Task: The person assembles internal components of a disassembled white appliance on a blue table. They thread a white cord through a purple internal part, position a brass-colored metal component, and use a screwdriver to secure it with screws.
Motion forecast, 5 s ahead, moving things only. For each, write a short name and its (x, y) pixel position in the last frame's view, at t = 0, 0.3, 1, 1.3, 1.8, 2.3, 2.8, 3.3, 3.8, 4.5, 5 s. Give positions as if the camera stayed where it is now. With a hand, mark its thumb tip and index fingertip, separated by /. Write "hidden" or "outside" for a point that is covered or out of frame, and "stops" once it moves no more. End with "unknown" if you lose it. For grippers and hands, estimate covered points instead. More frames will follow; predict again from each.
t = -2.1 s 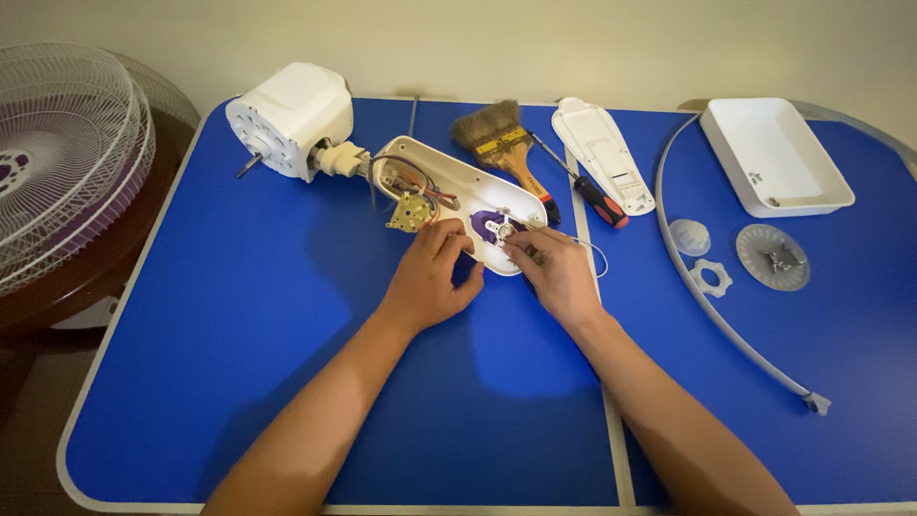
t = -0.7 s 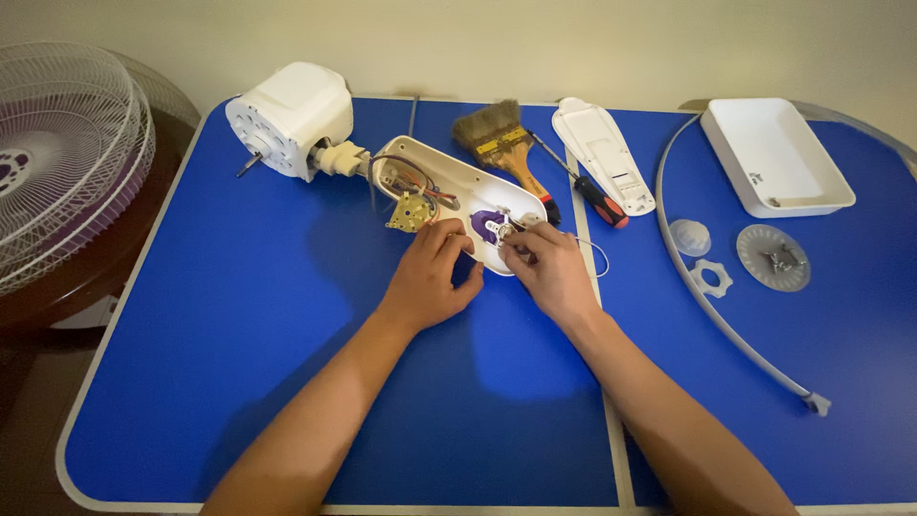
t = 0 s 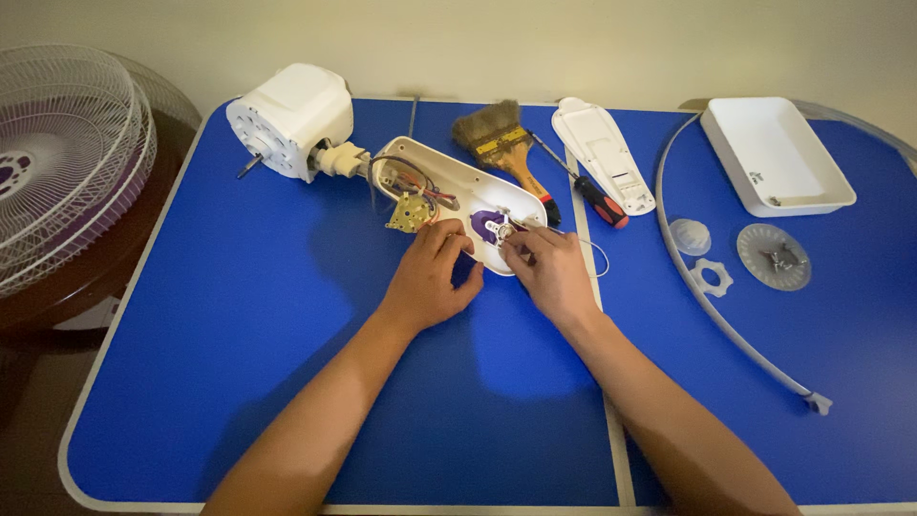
thin white pull cord: (602, 254) (601, 253) (601, 253) (602, 254) (574, 240) (575, 242) (599, 250) stops
left hand: (478, 268)/(467, 248) (478, 267)/(468, 249) (477, 267)/(466, 248) (476, 265)/(467, 247) (477, 265)/(467, 248) (478, 267)/(468, 248) (478, 263)/(468, 247) (481, 261)/(471, 246) (479, 261)/(472, 247) (471, 262)/(471, 229) (468, 256)/(468, 233)
right hand: (501, 253)/(509, 245) (502, 253)/(510, 248) (500, 251)/(508, 245) (515, 250)/(517, 242) (557, 225)/(560, 215) (559, 247)/(562, 236) (618, 223)/(621, 217) (659, 215)/(665, 206) (507, 231)/(508, 211) (414, 226)/(409, 183) (383, 180)/(385, 157)

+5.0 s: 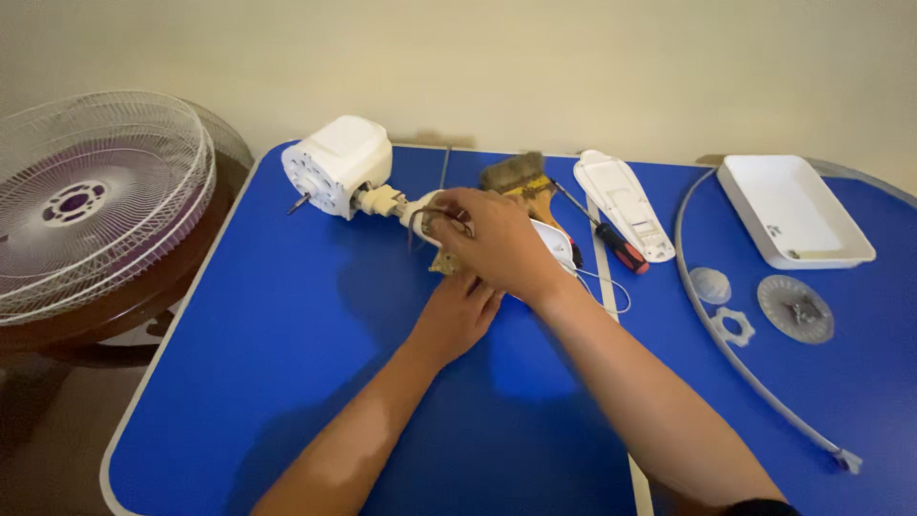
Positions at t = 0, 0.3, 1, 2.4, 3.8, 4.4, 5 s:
white fan base housing with attached motor: (484, 241) (485, 247) (494, 231) (487, 211) (463, 236) (462, 240) (465, 255)
brass-colored rotary switch with wires: (449, 259) (449, 256) (538, 267) (560, 265) (572, 244) (565, 262) (531, 301)
thin white pull cord: (623, 291) (623, 291) (623, 291) (623, 291) hidden hidden (563, 251)
left hand: (501, 296)/(503, 275) (503, 297)/(501, 286) (475, 286)/(476, 276) (454, 200)/(423, 164) (424, 228)/(400, 182) (426, 228)/(403, 183) (443, 234)/(430, 188)
right hand: (433, 224)/(434, 203) (433, 227)/(431, 219) (537, 236)/(531, 236) (560, 299)/(562, 285) (573, 259)/(568, 230) (587, 236)/(554, 257) (534, 251)/(528, 269)

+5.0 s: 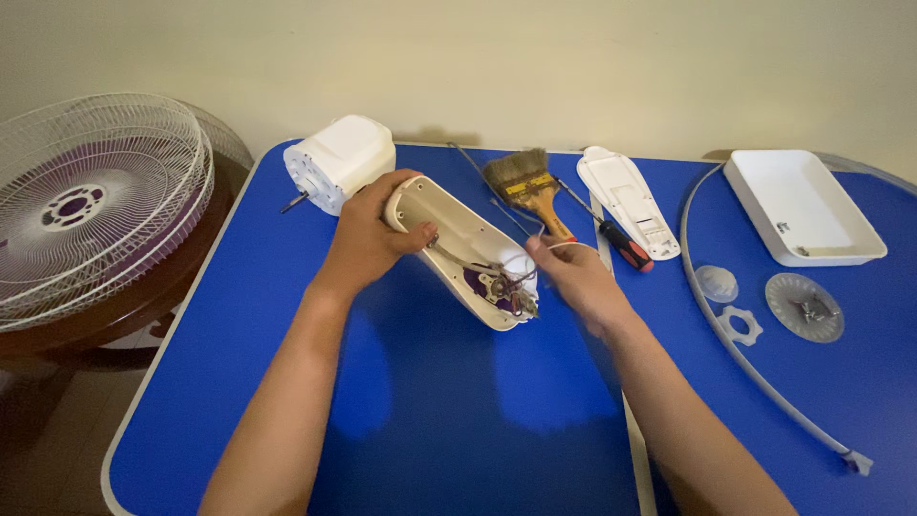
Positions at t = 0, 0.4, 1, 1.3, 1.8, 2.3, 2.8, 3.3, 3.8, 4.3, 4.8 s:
thin white pull cord: (562, 244) (571, 240) (582, 238) (581, 245) (586, 264) (594, 259) (675, 223) (629, 290) (644, 302) (620, 327) (580, 290)
left hand: (435, 229)/(422, 182) (436, 231)/(421, 183) (437, 229)/(420, 181) (438, 231)/(419, 184) (436, 228)/(417, 180) (413, 213)/(393, 171) (406, 207)/(390, 168) (415, 214)/(397, 177) (425, 228)/(407, 184) stops
right hand: (531, 244)/(527, 263) (537, 263)/(535, 240) (572, 243)/(564, 236) (585, 234)/(582, 250) (587, 273)/(585, 255) (598, 268)/(607, 265) (718, 210)/(706, 226) (653, 291)/(640, 274) (672, 280)/(642, 261) (600, 271)/(600, 268) (573, 273)/(562, 261)

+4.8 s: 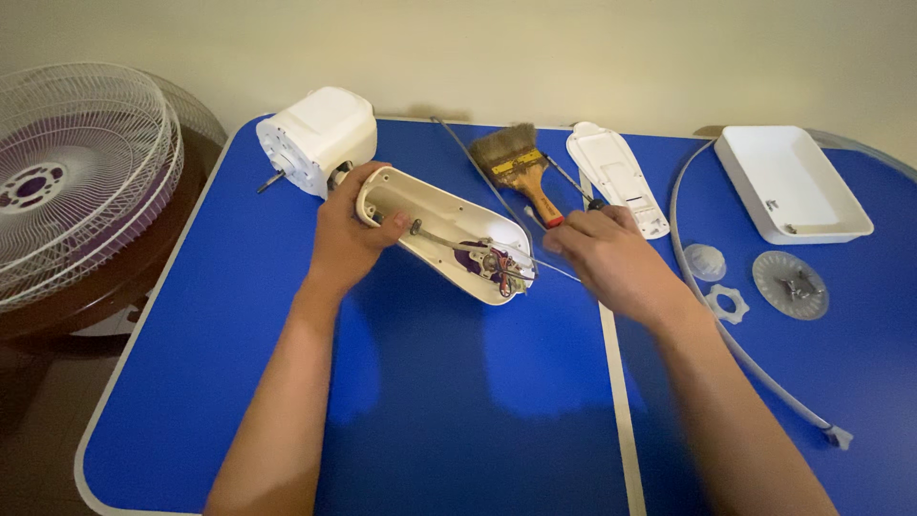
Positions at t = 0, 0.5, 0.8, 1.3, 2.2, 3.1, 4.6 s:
thin white pull cord: (570, 275) (561, 270) (575, 261) (596, 248) (611, 281) (609, 274) (643, 285)
right hand: (563, 257)/(551, 245) (558, 255)/(542, 243) (544, 272)/(520, 267) (542, 288)/(549, 280) (678, 275)/(686, 260) (641, 285)/(654, 286) (543, 234)/(548, 246)

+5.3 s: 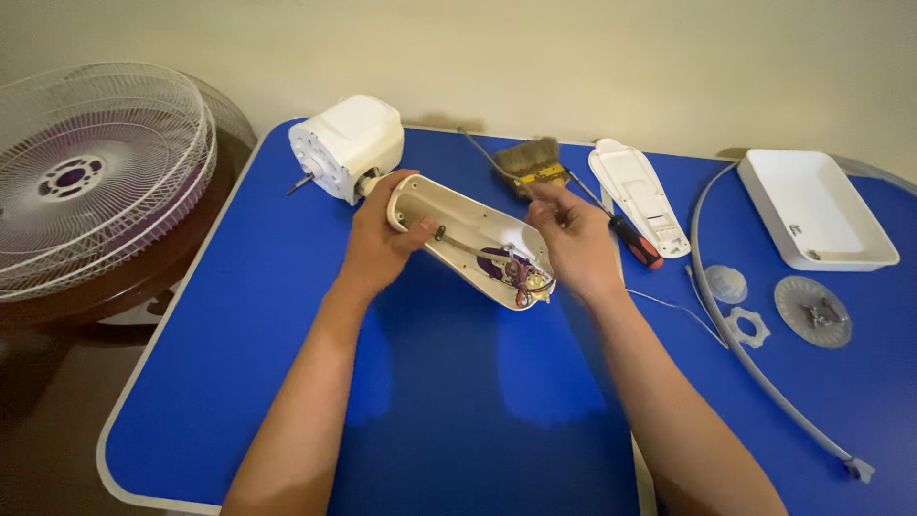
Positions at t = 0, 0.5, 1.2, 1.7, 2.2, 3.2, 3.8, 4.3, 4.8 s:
brass-colored rotary switch with wires: (533, 282) hidden hidden (532, 285) (534, 272) (521, 267) (516, 270) (525, 273) (518, 266)
gray power cable: (496, 163) (433, 154) (418, 141) stops
left hand: (434, 219)/(418, 177) (432, 227)/(419, 179) (440, 226)/(415, 176) (436, 214)/(416, 177) (433, 214)/(417, 175) (428, 210)/(416, 174) (427, 220)/(413, 169) (530, 253)/(529, 202) (506, 254)/(504, 227)
right hand: (535, 207)/(531, 194) (447, 197)/(438, 177) (483, 206)/(472, 192) (540, 303)/(548, 275) (530, 295)/(536, 255) (513, 287)/(523, 242) (511, 290)/(518, 252) (510, 289)/(521, 263) (515, 289)/(522, 250)

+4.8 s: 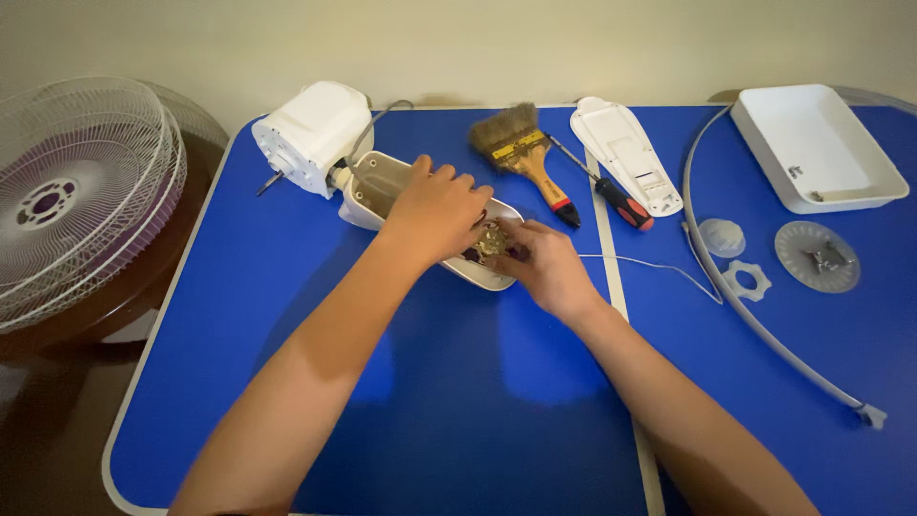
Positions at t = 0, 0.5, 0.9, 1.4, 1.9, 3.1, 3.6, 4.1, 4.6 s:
left hand: (480, 228)/(476, 201) (479, 224)/(484, 192) (475, 225)/(486, 194) (474, 238)/(484, 196) (476, 234)/(483, 200) (475, 232)/(483, 197) (474, 233)/(483, 196) (464, 264)/(486, 225) (460, 261)/(481, 225)

